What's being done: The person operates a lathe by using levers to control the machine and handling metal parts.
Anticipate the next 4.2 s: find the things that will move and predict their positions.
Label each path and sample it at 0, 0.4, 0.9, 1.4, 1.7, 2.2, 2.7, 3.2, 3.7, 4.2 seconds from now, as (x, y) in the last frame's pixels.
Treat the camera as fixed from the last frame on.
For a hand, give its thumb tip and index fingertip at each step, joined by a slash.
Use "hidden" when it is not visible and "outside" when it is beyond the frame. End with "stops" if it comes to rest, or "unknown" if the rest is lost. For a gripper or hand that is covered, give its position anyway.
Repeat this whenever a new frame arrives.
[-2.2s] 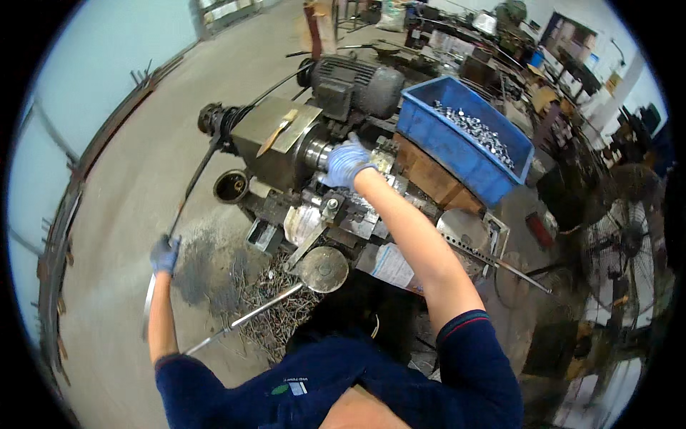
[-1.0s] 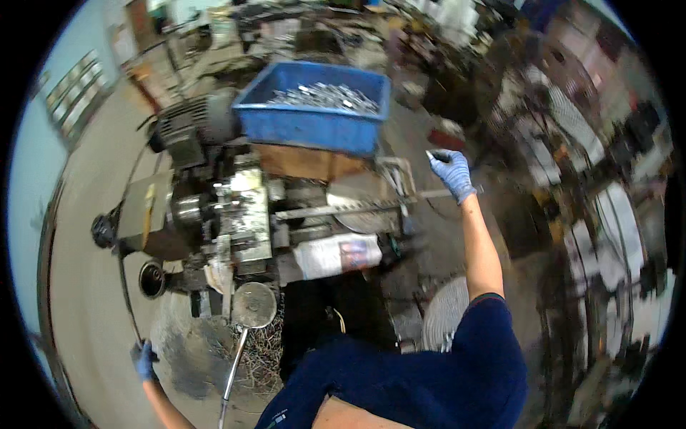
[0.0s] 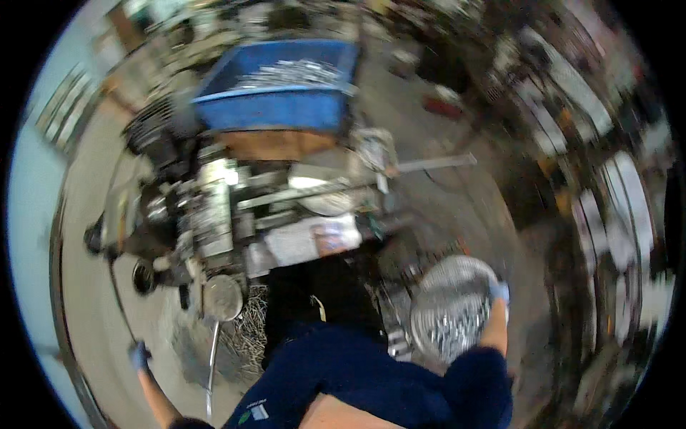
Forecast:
long curved metal lever: (122, 313) (116, 341) (116, 341) (116, 341) (116, 341) (137, 341) (125, 339) (119, 318) (130, 319) (130, 319)
small flat metal piece: hidden hidden (260, 281) (223, 281) hidden hidden hidden (215, 189) (395, 187) hidden
small shiny metal fitting: hidden (457, 244) (252, 242) hidden hidden hidden hidden (182, 197) stops
left hand: (141, 339)/(141, 345) (144, 311)/(143, 305) (217, 251)/(242, 239) (195, 256)/(210, 255) (151, 272)/(157, 268) (150, 352)/(147, 352) (125, 349)/(124, 346) (123, 321)/(115, 317) (188, 293)/(185, 290) (192, 325)/(189, 317)
right hand: (489, 277)/(494, 284) (452, 245)/(453, 245) (246, 284)/(229, 271) (212, 296)/(202, 275) (184, 252)/(188, 231) (183, 214)/(191, 194) (180, 201)/(185, 185) (209, 191)/(211, 182) (391, 188)/(395, 187) (441, 179)/(451, 163)

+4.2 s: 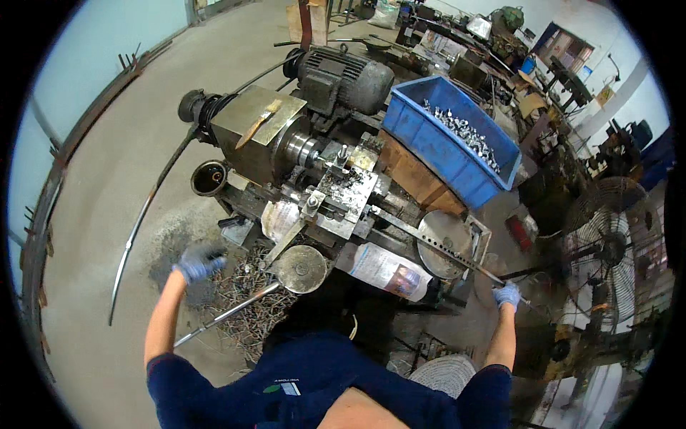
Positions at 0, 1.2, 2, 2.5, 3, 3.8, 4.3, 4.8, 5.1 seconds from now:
long curved metal lever: (150, 201) (150, 201) (150, 201) (150, 201) (150, 201) (155, 214) (150, 221) stops
steel lever with disc and perforated link: (501, 282) (469, 319) (483, 308) (482, 310) (480, 305) (476, 315) (476, 312) (499, 285) (508, 290)
left hand: (223, 261)/(223, 251) (250, 302)/(245, 294) (222, 236)/(216, 223) (240, 228)/(232, 226) (237, 235)/(229, 231) (143, 249)/(143, 246) (139, 245)/(139, 240) stops
right hand: (494, 289)/(508, 282) (464, 317)/(472, 320) (480, 309)/(486, 311) (478, 308)/(485, 312) (476, 302)/(481, 307) (469, 312)/(476, 317) (470, 309)/(476, 315) (493, 283)/(502, 284) (413, 193)/(416, 180)

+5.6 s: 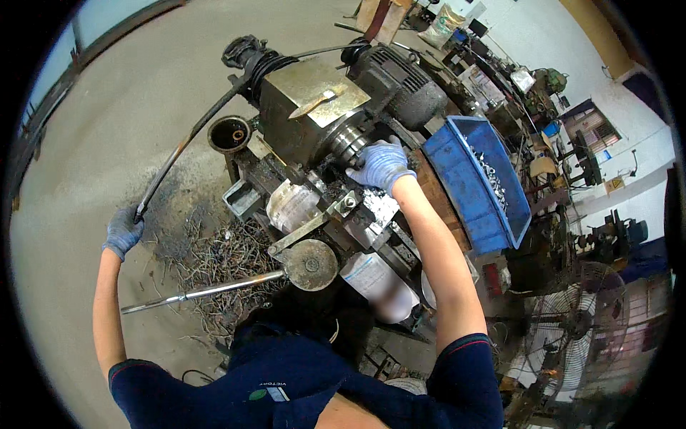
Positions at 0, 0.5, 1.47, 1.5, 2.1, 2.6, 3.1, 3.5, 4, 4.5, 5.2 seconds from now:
long curved metal lever: (159, 178) (149, 126) (178, 126) (178, 126) (178, 126) (178, 126) (178, 126) (178, 126) (178, 126) (166, 160) (196, 155)
steel lever with round hub: (204, 292) (204, 292) (204, 292) (204, 292) (211, 281) (216, 284) (223, 296) stops
steel lever with disc and perforated link: hidden hidden (482, 324) (481, 326) (442, 361) (455, 352) (482, 325) stops
small black switch handle: hidden hidden (229, 185) (230, 186) (238, 190) (238, 190) (238, 190) (242, 189) hidden hidden hidden
lathe tool carriage: (374, 212) (374, 212) (374, 212) (380, 198) (369, 194) (380, 199) stops
left hand: (139, 219)/(140, 210) (107, 159)/(110, 156) (224, 191)/(222, 184) (220, 194)/(218, 187) (225, 284)/(226, 277) (224, 287)/(224, 278) (224, 207)/(220, 194) (244, 195)/(234, 193) (218, 171)/(216, 163) (158, 184)/(147, 188) (351, 248)/(337, 241)
right hand: (349, 172)/(366, 164) (352, 171)/(374, 171) (466, 324)/(483, 317) (466, 329)/(484, 320) (436, 360)/(439, 368) (450, 352)/(455, 357) (447, 318)/(464, 318) (401, 354)/(407, 356) (419, 221)/(428, 215) (341, 172)/(356, 162) (342, 279)/(350, 260)

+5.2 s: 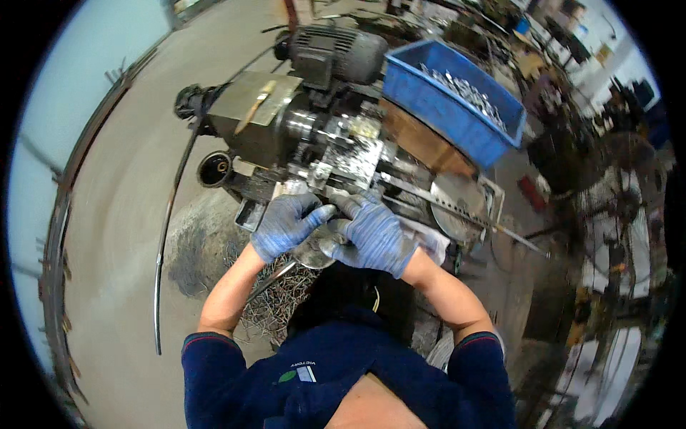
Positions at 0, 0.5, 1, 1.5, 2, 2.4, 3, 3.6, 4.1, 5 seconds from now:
long curved metal lever: (169, 211) (169, 211) (169, 211) (169, 211) (169, 211) (169, 211) (169, 211) (169, 211) (169, 211) (164, 224)
small flat metal piece: hidden hidden hidden (402, 239) (442, 182) (508, 314) hidden hidden (399, 259) hidden
small shiny metal fitting: hidden (361, 235) (365, 234) (395, 209) hidden hidden hidden hidden hidden hidden
small shiny metal fitting: hidden hidden hidden hidden hidden hidden hidden (495, 338) (380, 228) hidden
left hand: (329, 214)/(320, 213) (348, 232)/(365, 234) (349, 234)/(367, 233) (339, 239)/(354, 241) (289, 217)/(298, 221) (238, 184)/(253, 175) (289, 205)/(299, 199) (307, 212)/(319, 208) (372, 224)/(386, 235) (160, 237)/(148, 226)
right hand: (333, 245)/(334, 225) (355, 272)/(359, 249) (361, 269)/(362, 248) (389, 238)/(390, 223) (442, 182)/(452, 164) (508, 315)/(509, 317) (474, 359)/(479, 366) (494, 339)/(498, 346) (380, 258)/(380, 244) (312, 158)/(325, 138)

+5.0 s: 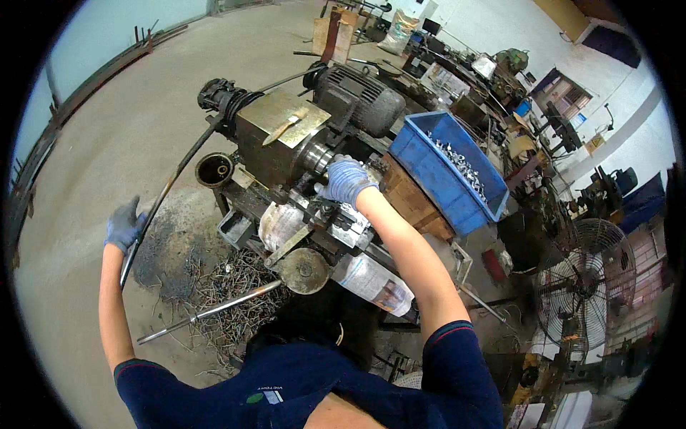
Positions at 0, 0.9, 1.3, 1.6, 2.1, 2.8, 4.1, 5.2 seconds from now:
long curved metal lever: (156, 204) (142, 178) (161, 171) (161, 171) (161, 171) (161, 171) (161, 171) (160, 179)
steel lever with round hub: (210, 311) (210, 311) (210, 311) (210, 311) (210, 311) (223, 295) (233, 304) (233, 304)
steel lever with disc and perforated link: (480, 302) (480, 302) (480, 302) (480, 302) (480, 307) (451, 343) (485, 291) (485, 291)
lathe tool carriage: (349, 223) (349, 223) (349, 223) (349, 223) (349, 223) (358, 199) (352, 210) (352, 210)
small flat metal piece: hidden hidden hidden (442, 276) hidden hidden (433, 330) hidden
left hand: (146, 215)/(137, 199) (124, 193)/(124, 191) (183, 201)/(179, 194) (226, 226)/(222, 221) (215, 248)/(213, 242) (242, 296)/(243, 287) (230, 219)/(223, 211) (148, 206)/(140, 210)
right hand: (319, 190)/(334, 175) (317, 163)/(330, 158) (378, 202)/(388, 200) (442, 275)/(448, 275) (472, 310)/(483, 305) (447, 341)/(451, 350) (433, 327)/(443, 327) (314, 184)/(326, 171)

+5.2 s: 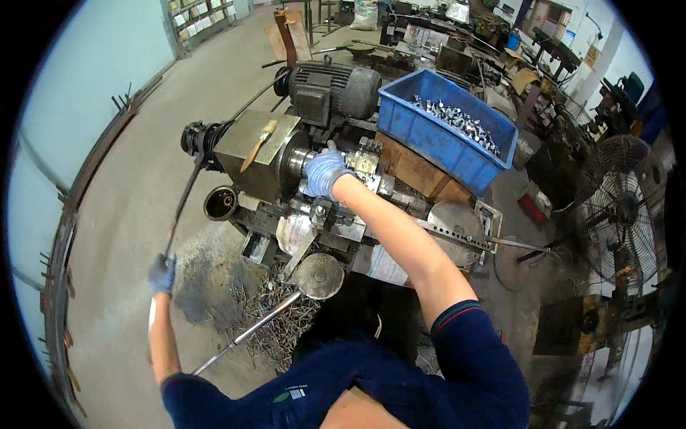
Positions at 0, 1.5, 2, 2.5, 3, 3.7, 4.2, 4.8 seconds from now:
long curved metal lever: (174, 231) (178, 200) (169, 216) (181, 244) (181, 244) (181, 250) (171, 244) (157, 236)
small flat metal piece: hidden hidden hidden (435, 291) (372, 282) hidden hidden hidden
small shiny metal fitting: hidden hidden hidden (426, 271) hidden hidden (310, 162) (304, 167)
left hand: (170, 257)/(166, 262) (176, 236)/(175, 241) (169, 241)/(167, 244) (342, 236)/(350, 238) (360, 262)/(350, 266) (182, 279)/(177, 278) (161, 271)/(159, 266) (192, 241)/(191, 240)
right hand: (307, 189)/(316, 172) (510, 383)/(511, 393) (491, 389)/(497, 393) (426, 293)/(425, 279) (354, 289)/(356, 277) (310, 187)/(323, 172) (297, 170)/(308, 162) (334, 182)/(345, 173)

